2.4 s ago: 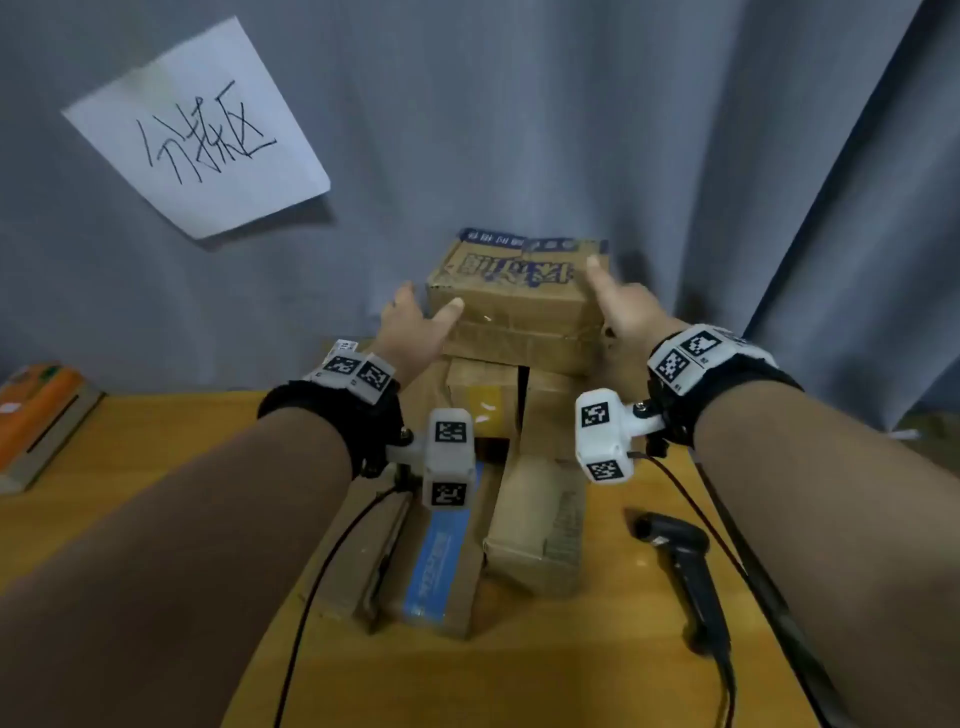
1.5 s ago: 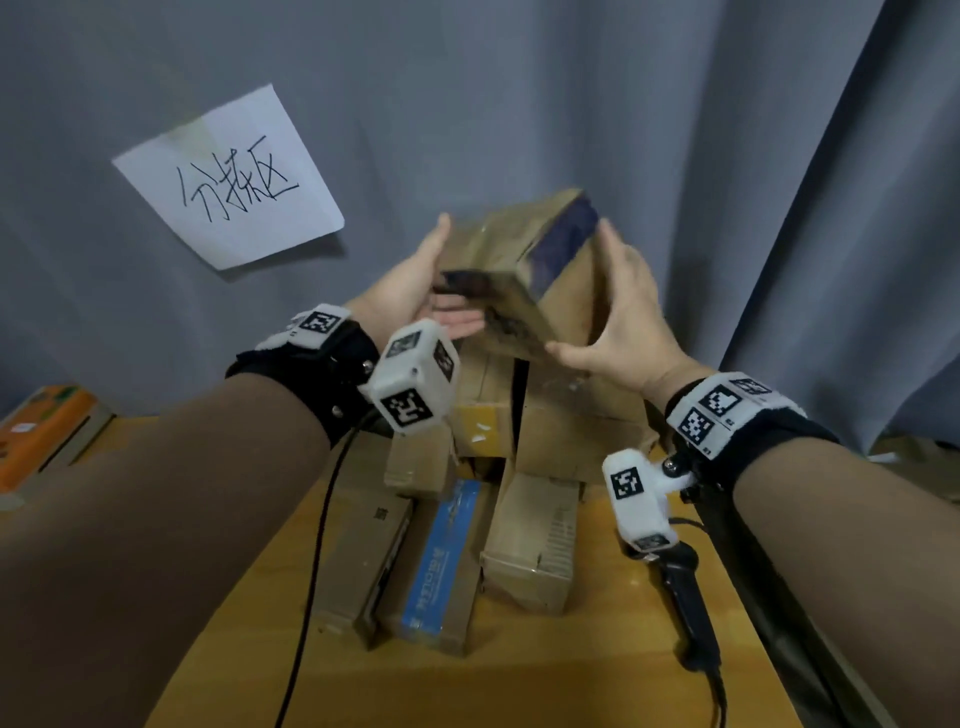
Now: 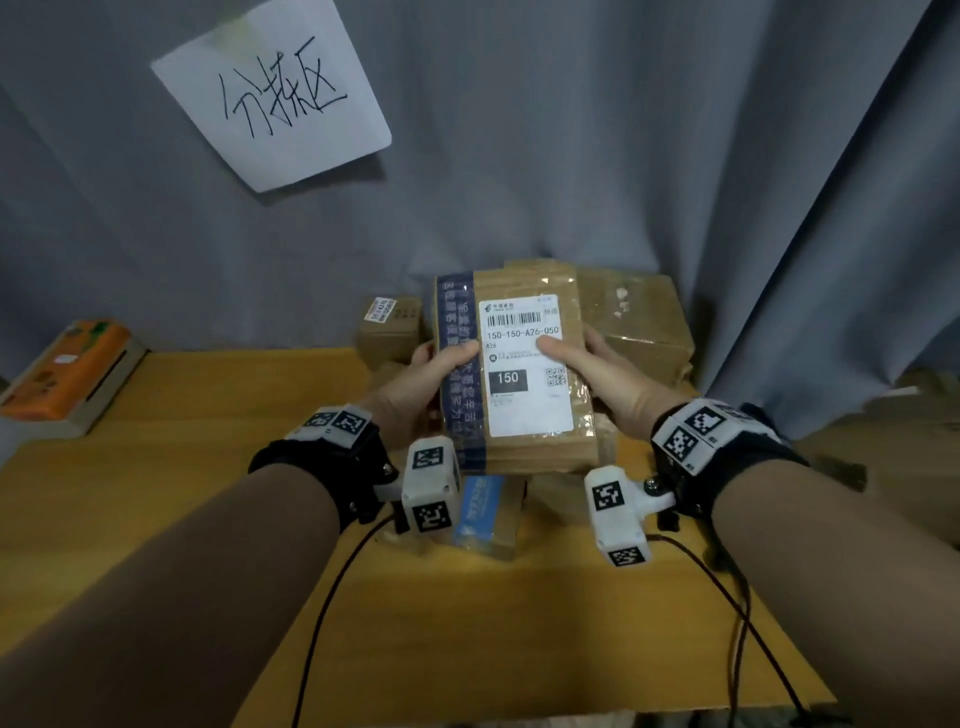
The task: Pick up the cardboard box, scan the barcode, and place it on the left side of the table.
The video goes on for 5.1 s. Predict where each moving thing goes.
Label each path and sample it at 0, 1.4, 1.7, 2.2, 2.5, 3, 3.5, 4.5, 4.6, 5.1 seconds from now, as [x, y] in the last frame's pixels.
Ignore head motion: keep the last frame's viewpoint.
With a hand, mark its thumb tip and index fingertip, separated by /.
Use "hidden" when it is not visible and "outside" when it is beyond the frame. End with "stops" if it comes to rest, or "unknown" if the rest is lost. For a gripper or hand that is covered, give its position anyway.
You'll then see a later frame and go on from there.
cardboard box with dark blue tape: [513, 369] [620, 460] [626, 462] [638, 415] [571, 350] [432, 300] [425, 292] [407, 278] [408, 278] [418, 284]
black handheld barcode scanner: hidden [704, 492] [707, 486] [796, 387] [742, 292] [534, 276] [506, 257] [495, 260] [495, 264] [510, 301]
left hand: [493, 350]/[463, 346] [597, 434]/[570, 445] [612, 435]/[573, 443] [600, 400]/[578, 402] [530, 338]/[498, 337] [411, 296]/[353, 290] [398, 288]/[357, 288] [392, 283]/[332, 261] [391, 283]/[331, 263] [398, 288]/[347, 277]
right hand: [535, 343]/[555, 321] [700, 522]/[710, 526] [701, 515]/[709, 510] [766, 387]/[774, 387] [697, 282]/[699, 292] [503, 278]/[517, 302] [486, 263]/[494, 281] [480, 257]/[485, 271] [481, 268]/[486, 283] [495, 309]/[496, 321]

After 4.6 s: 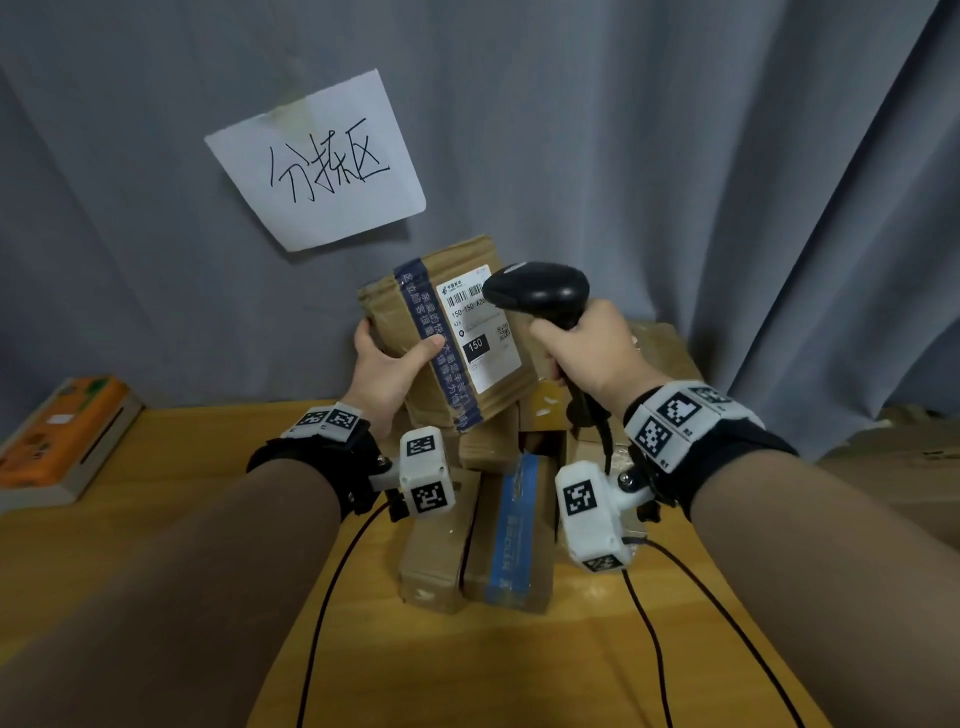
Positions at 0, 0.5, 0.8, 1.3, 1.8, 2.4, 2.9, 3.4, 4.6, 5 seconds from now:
cardboard box with dark blue tape: [449, 332] [457, 335] [448, 339] [430, 382] [359, 410] [221, 447] [196, 453] [197, 438] [164, 436] [164, 436]
black handheld barcode scanner: [555, 321] [563, 353] [566, 354] [568, 310] [445, 377] [252, 411] [217, 417] [227, 405] [670, 348] [726, 378]
large clear-taped cardboard box: [660, 351] [660, 351] [660, 351] [660, 351] [660, 351] [660, 351] [660, 351] [660, 351] [660, 351] [647, 372]
left hand: [437, 337]/[371, 319] [444, 342]/[386, 331] [442, 345]/[377, 338] [400, 372]/[347, 377] [300, 384]/[315, 410] [144, 422]/[136, 438] [129, 429]/[111, 429] [127, 414]/[102, 411] [526, 369]/[506, 364] [619, 354]/[607, 377]
right hand: [533, 323]/[541, 338] [543, 360]/[545, 372] [545, 357]/[550, 372] [538, 314]/[543, 317] [405, 377]/[413, 383] [222, 420]/[237, 408] [190, 432]/[214, 414] [203, 417]/[223, 404] [645, 354]/[654, 344] [689, 376]/[702, 371]

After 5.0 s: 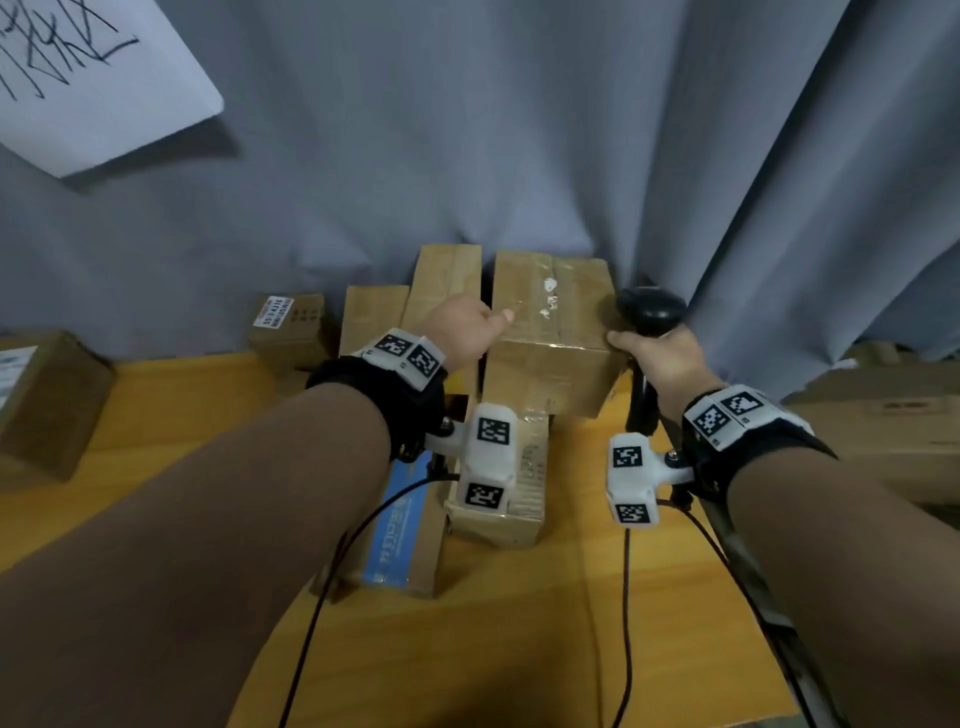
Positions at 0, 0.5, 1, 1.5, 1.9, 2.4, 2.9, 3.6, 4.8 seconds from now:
black handheld barcode scanner: [650, 335] [699, 328] [503, 278] [357, 382] [357, 385] [375, 413] [395, 400] [384, 349] [318, 338]
large clear-taped cardboard box: [550, 330] [570, 311] [343, 255] [195, 385] [212, 413] [235, 422] [211, 380] [194, 378] [149, 348]
left hand: [512, 310]/[494, 341] [519, 277]/[509, 273] [282, 256]/[306, 241] [163, 344]/[142, 337] [197, 365]/[222, 372] [283, 416]/[209, 364] [164, 368]/[157, 330] [166, 345]/[154, 313] [137, 333]/[150, 328]
right hand: [603, 334]/[623, 325] [644, 313]/[678, 300] [453, 302]/[480, 253] [315, 388]/[331, 361] [292, 381]/[318, 359] [320, 400]/[346, 375] [327, 380]/[361, 357] [314, 325]/[354, 310] [268, 323]/[270, 311]

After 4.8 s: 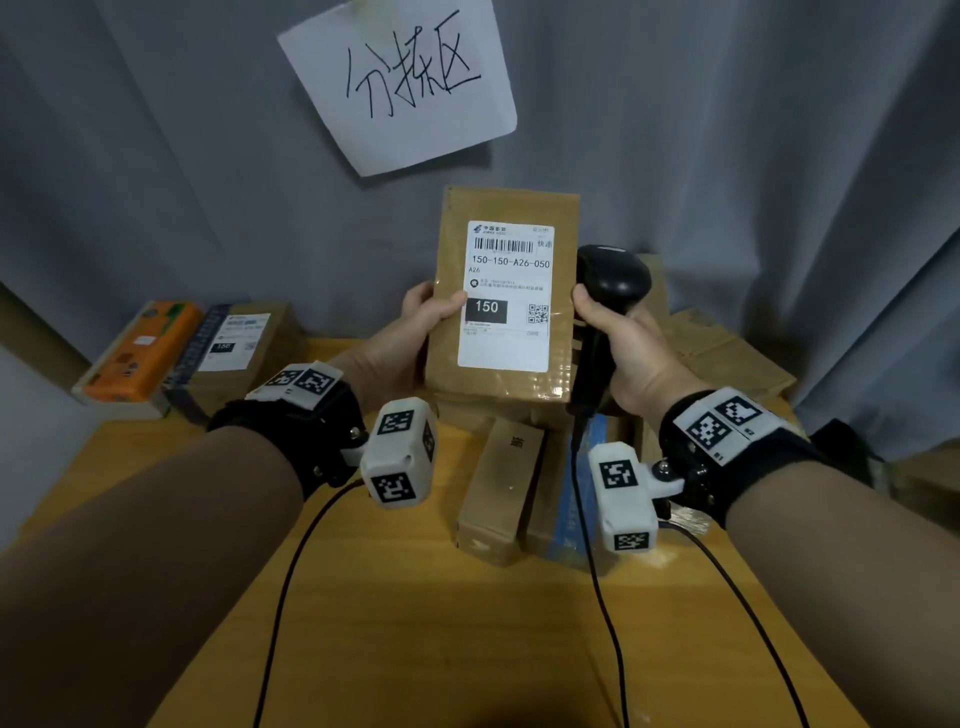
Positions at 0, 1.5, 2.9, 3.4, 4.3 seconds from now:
black handheld barcode scanner: [605, 311] [591, 307] [610, 360] [469, 333] [350, 353]
large clear-taped cardboard box: [506, 300] [514, 346] [505, 348] [391, 316] [321, 357]
left hand: [462, 293]/[453, 293] [501, 346]/[464, 304] [491, 346]/[446, 320] [348, 328]/[326, 314] [264, 380]/[247, 342]
right hand: [565, 295]/[564, 286] [554, 312]/[568, 322] [574, 350]/[579, 354] [435, 346]/[440, 333] [324, 359]/[337, 351]

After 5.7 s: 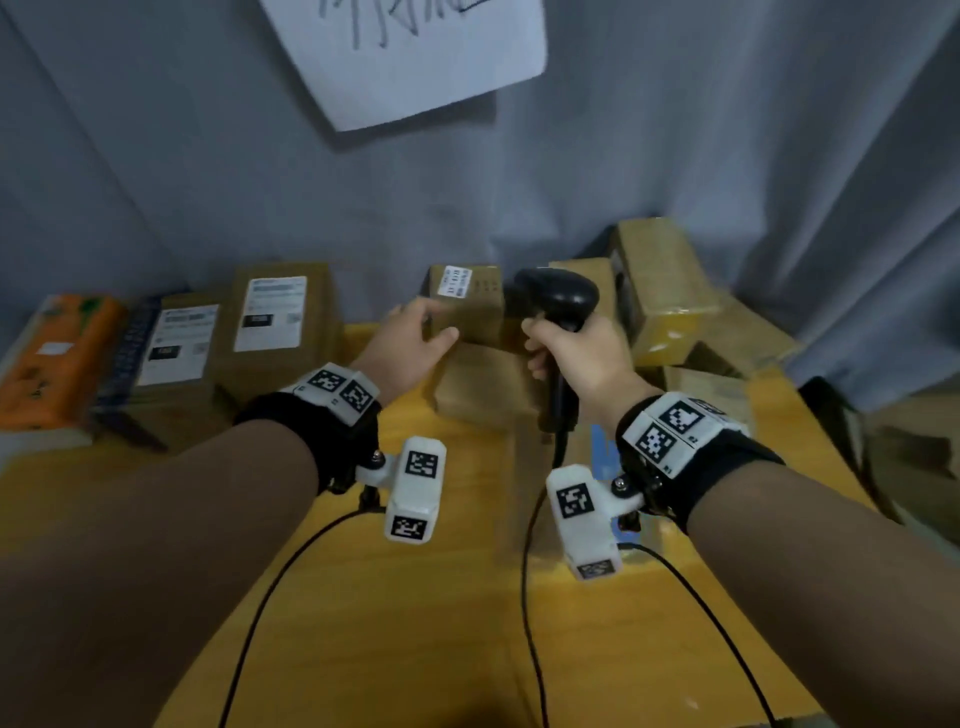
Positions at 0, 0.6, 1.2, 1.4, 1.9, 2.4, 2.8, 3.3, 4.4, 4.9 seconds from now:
black handheld barcode scanner: [559, 327] [759, 357] [741, 352] [734, 340] [755, 265] [835, 296] [845, 316] [820, 275] [802, 314] [785, 296]
narrow cardboard box with white label: [588, 285] [588, 285] [597, 320] [593, 304] [663, 248] [733, 284] [724, 316] [606, 318] [597, 311] [624, 314]
left hand: [454, 329]/[439, 308] [619, 399]/[554, 368] [628, 365]/[555, 331] [613, 318]/[541, 317] [663, 328]/[641, 316] [740, 353]/[694, 327] [722, 343]/[700, 319] [625, 332]/[604, 311] [624, 323]/[577, 315] [634, 318]/[609, 320]
right hand: [525, 323]/[528, 334] [728, 361]/[739, 378] [715, 362]/[721, 360] [707, 351]/[717, 351] [729, 238]/[705, 232] [796, 303]/[744, 278] [828, 336]/[749, 306] [762, 269]/[779, 283] [757, 326]/[779, 340] [749, 295]/[739, 285]

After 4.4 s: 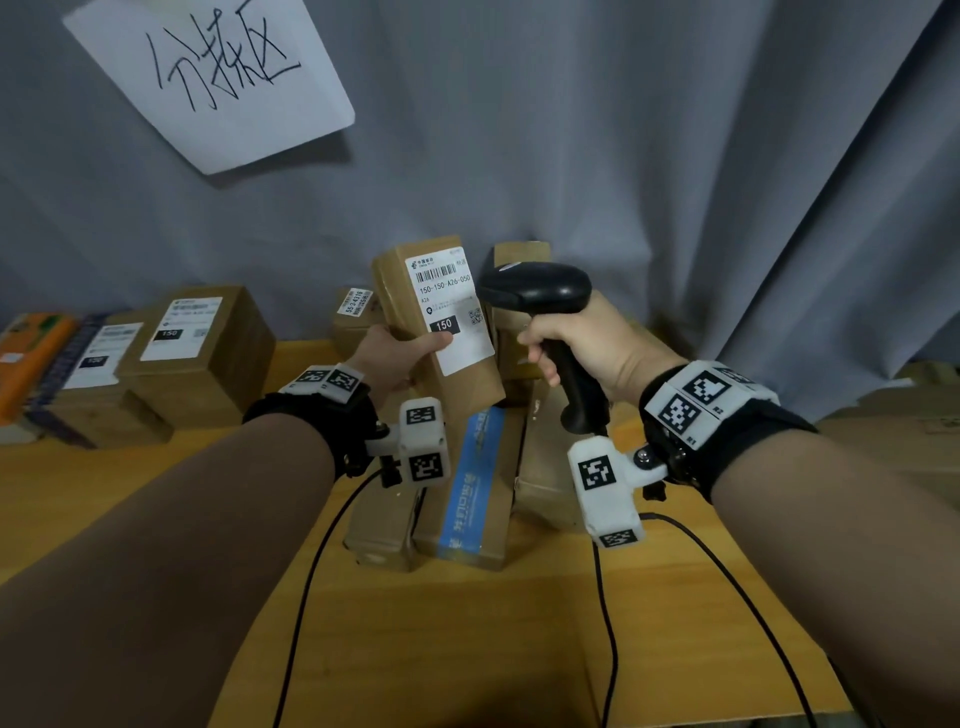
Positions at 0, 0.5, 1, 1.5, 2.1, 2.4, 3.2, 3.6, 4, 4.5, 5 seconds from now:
black handheld barcode scanner: [552, 324] [566, 309] [411, 343] [263, 374] [291, 372] [308, 363] [279, 382] [306, 361] [416, 379] [421, 337] [404, 303]
narrow cardboard box with white label: [441, 326] [449, 327] [337, 348] [222, 382] [258, 373] [274, 364] [259, 370] [264, 356] stops
left hand: [451, 335]/[428, 329] [443, 329]/[439, 332] [308, 344]/[317, 356] [188, 363]/[207, 389] [155, 394]/[170, 354] [157, 387]/[164, 350] [138, 369]/[141, 344] [182, 352]/[185, 333] [302, 382]/[301, 364] [335, 387]/[319, 372] [324, 320]/[307, 315]
right hand: [521, 335]/[528, 347] [527, 308]/[532, 300] [353, 356]/[367, 339] [206, 378]/[233, 363] [258, 374]/[272, 371] [267, 368]/[306, 355] [250, 403]/[269, 376] [272, 371]/[288, 362] [387, 379]/[392, 380] [388, 319]/[389, 329] [371, 303]/[385, 303]

